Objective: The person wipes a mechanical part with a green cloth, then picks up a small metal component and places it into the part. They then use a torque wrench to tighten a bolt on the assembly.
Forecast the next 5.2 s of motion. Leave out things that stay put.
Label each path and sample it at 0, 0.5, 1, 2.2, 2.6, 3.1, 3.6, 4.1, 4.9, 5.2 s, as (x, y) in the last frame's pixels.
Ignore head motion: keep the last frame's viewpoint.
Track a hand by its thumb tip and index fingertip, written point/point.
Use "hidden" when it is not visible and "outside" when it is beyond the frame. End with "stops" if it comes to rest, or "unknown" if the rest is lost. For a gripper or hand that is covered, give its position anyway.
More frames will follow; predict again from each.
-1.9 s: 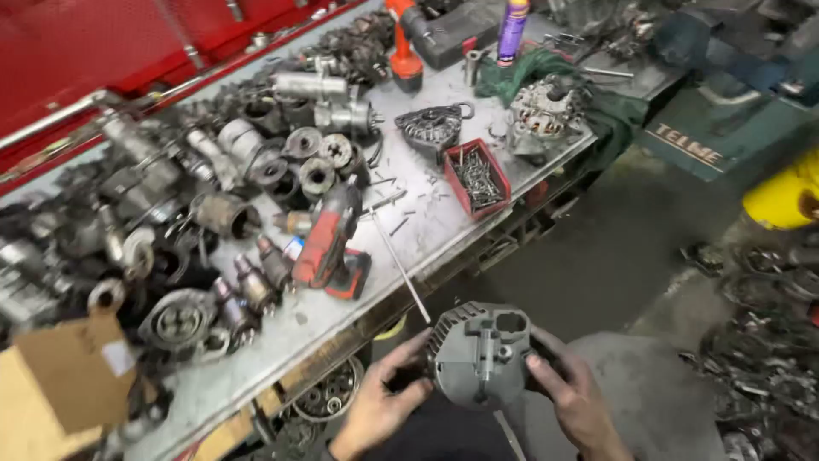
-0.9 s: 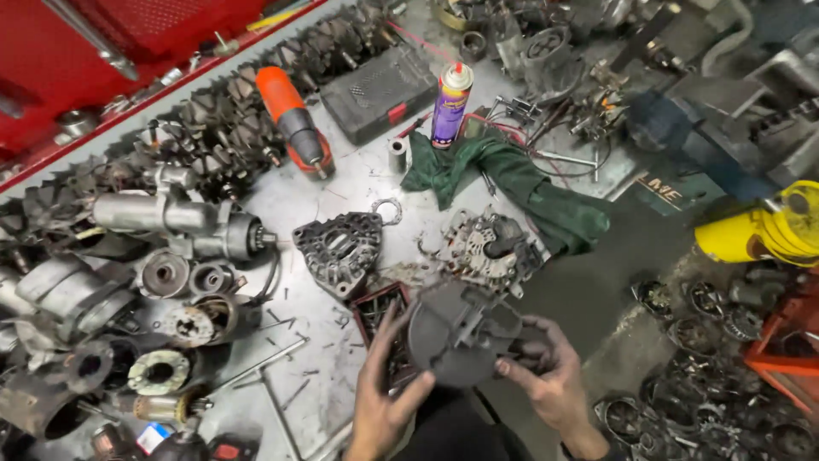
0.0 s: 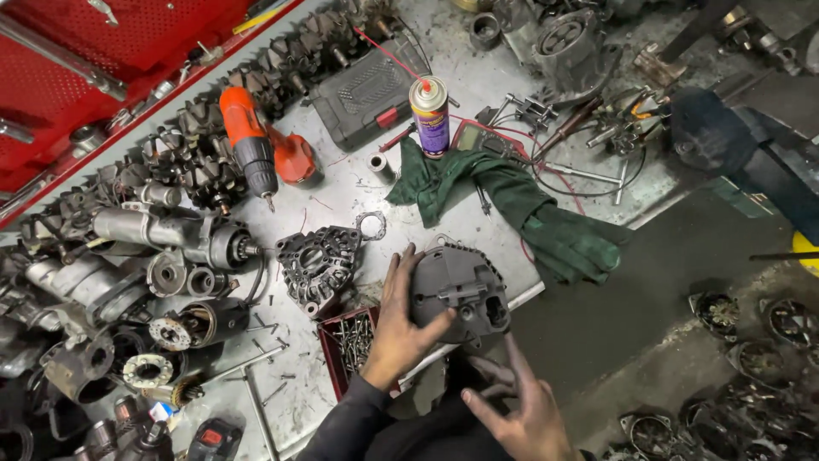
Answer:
green cloth: (512, 202) (512, 202) (512, 202) (512, 202) (512, 202) (516, 200) hidden hidden (466, 332) (472, 336)
left hand: (453, 315)/(420, 251) (452, 315)/(412, 253) (455, 354)/(428, 248) (462, 258)/(452, 235) (441, 269)/(427, 247) (355, 310)/(342, 281) (306, 412)/(303, 388) (409, 375)/(416, 342) (485, 325)/(472, 261) (489, 313)/(463, 250)
right hand: (469, 394)/(508, 319) (497, 367)/(516, 328) (499, 341)/(510, 309) (514, 273)/(497, 255) (510, 263)/(502, 245) (551, 241)/(563, 233) unknown

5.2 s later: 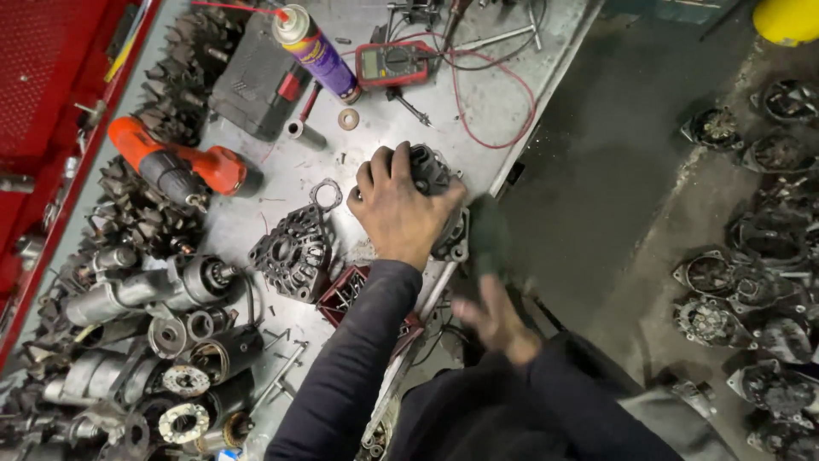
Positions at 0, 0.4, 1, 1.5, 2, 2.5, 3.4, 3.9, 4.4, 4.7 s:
dark gray plastic alternator cover: (426, 182) (420, 176) (407, 178) (424, 187) (424, 190) (427, 190) (428, 202) (419, 205) stops
silver metal alternator body: (436, 215) (432, 212) (417, 204) (426, 207) (427, 212) (430, 209) (430, 219) (421, 218) stops
green cloth: (486, 241) (496, 240) (507, 252) (476, 211) (477, 198) (481, 193) (483, 165) (489, 171) (468, 191) (477, 185)
left hand: (461, 191)/(402, 146) (455, 185)/(401, 145) (443, 188)/(390, 132) (452, 208)/(430, 148) (449, 216)/(437, 155) (449, 216)/(440, 154) (432, 233)/(449, 152) (417, 246)/(450, 157) (449, 219)/(394, 147) (445, 222)/(404, 149)
right hand: (466, 291)/(473, 252) (452, 289)/(473, 234) (491, 277)/(498, 258) (461, 214)/(450, 198) (460, 180)/(443, 168) (470, 198)/(445, 190) (474, 188)/(478, 179) (482, 215)/(475, 200) (465, 177)/(439, 178) (490, 209)/(456, 186)

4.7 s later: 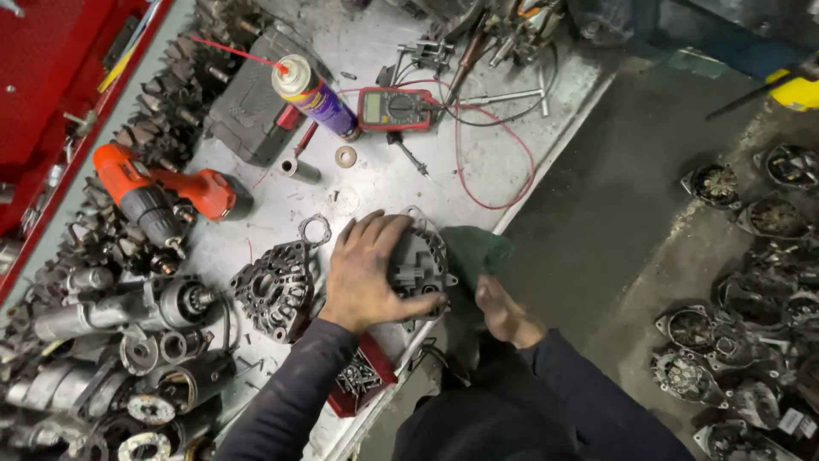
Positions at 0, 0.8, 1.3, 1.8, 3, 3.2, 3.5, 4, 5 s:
green cloth: (473, 256) (479, 265) (488, 285) (468, 274) (472, 290) (508, 339) (459, 277) (474, 289) (487, 307)
left hand: (438, 298)/(403, 217) (426, 300)/(422, 220) (455, 295)/(411, 225) (442, 295)/(424, 236) (440, 304)/(436, 245) (436, 304)/(434, 244) (433, 313)/(438, 252) (434, 311)/(437, 252) (436, 316)/(436, 260)
right hand: (484, 282)/(453, 248) (493, 340)/(484, 317) (485, 294)/(483, 263) (457, 304)/(448, 253) (476, 283)/(469, 274) (514, 323)/(517, 320) (453, 262)/(438, 251) (451, 255)/(434, 245) (496, 304)/(499, 299)

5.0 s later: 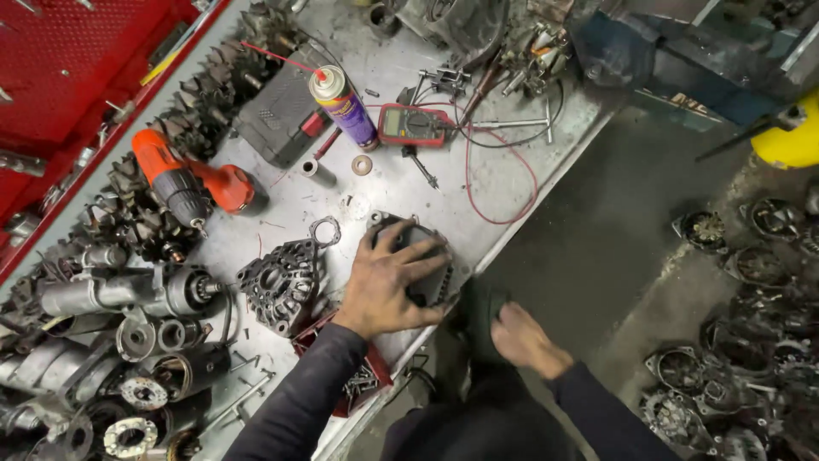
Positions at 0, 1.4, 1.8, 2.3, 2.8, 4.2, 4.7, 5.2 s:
green cloth: (482, 318) (477, 265) (483, 290) (464, 298) (469, 262) (479, 252) (474, 253) (481, 260)
left hand: (441, 310)/(445, 257) (441, 310)/(451, 253) (436, 312)/(446, 254) (450, 296)/(420, 223) (445, 290)/(424, 221) (448, 287)/(416, 222) (445, 292)/(419, 226) (445, 293)/(418, 225)
right hand: (492, 315)/(495, 311) (480, 248)/(476, 250) (495, 283)/(493, 272) (456, 262)/(441, 242) (464, 248)/(443, 239) (478, 261)/(470, 249) (484, 265)/(470, 239) (497, 290)/(498, 247)

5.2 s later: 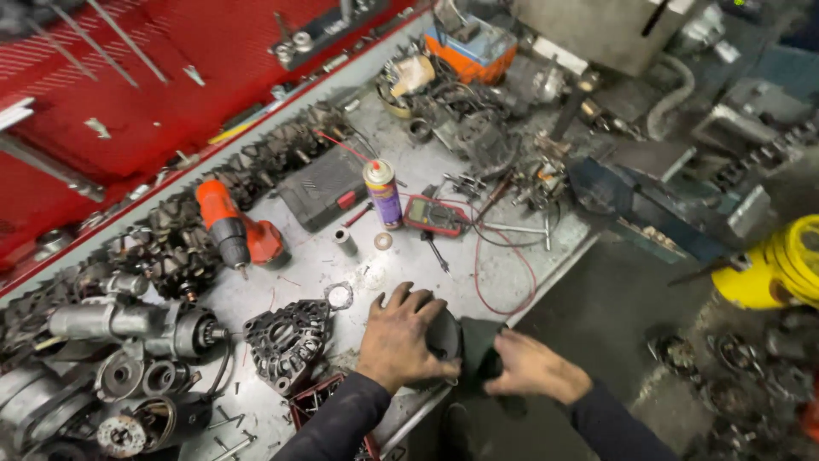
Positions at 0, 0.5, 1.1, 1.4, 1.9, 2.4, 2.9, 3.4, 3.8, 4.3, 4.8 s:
silver metal alternator body: (435, 338) (431, 334) (439, 336) (440, 338) (437, 337) (438, 332) (448, 344) (451, 344) (454, 346) (446, 343) (441, 357)
green cloth: (479, 352) (481, 334) (481, 358) (483, 340) (489, 328) (488, 313) (496, 344) (496, 370) (502, 368) (514, 377) (488, 365)
left hand: (454, 369)/(440, 303) (459, 356)/(431, 295) (470, 335)/(421, 288) (468, 356)/(434, 295) (465, 355)/(433, 294) (466, 350)/(425, 296) (458, 379)/(447, 307) (456, 383)/(453, 311) (454, 388)/(458, 313) (462, 377)/(444, 310) (467, 383)/(433, 313)
right hand: (489, 384)/(495, 343) (489, 372)/(496, 340) (468, 400)/(481, 363) (468, 383)/(470, 349) (477, 359)/(473, 320) (474, 345)/(465, 323) (490, 363)/(487, 346) (501, 371)/(486, 354) (503, 378)/(495, 362) (511, 383)/(510, 369) (464, 398)/(457, 377)

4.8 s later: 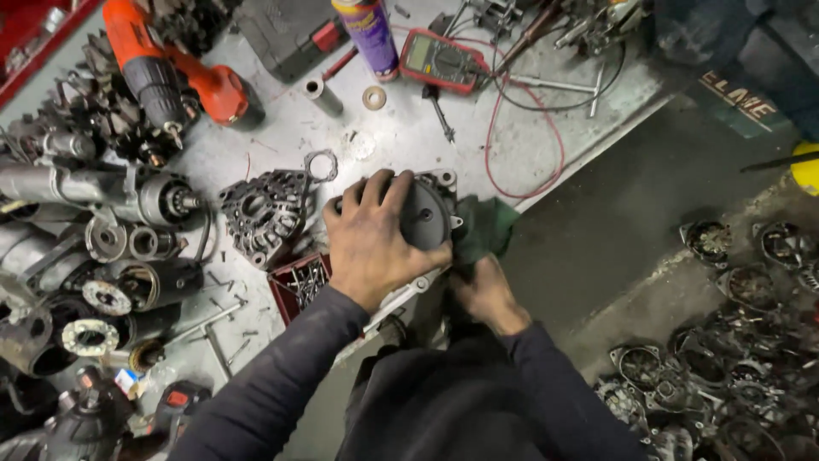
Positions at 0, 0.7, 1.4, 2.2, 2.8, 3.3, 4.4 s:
dark gray plastic alternator cover: (412, 214) (406, 205) (410, 208) (407, 221) (418, 231) (422, 208) (421, 210)
green cloth: (482, 230) (478, 283) (456, 271) (472, 205) (484, 270) (451, 284) (441, 283)
left hand: (445, 258)/(409, 174) (448, 232)/(392, 156) (456, 245)/(419, 168) (430, 275)/(435, 189) (439, 272)/(421, 163) (452, 253)/(420, 163) (455, 240)/(416, 164)
right hand: (452, 264)/(447, 243) (490, 314)/(494, 295) (449, 293)/(464, 276) (450, 257)/(462, 227) (476, 291)/(485, 266) (438, 311)/(455, 280) (415, 321)/(431, 295)

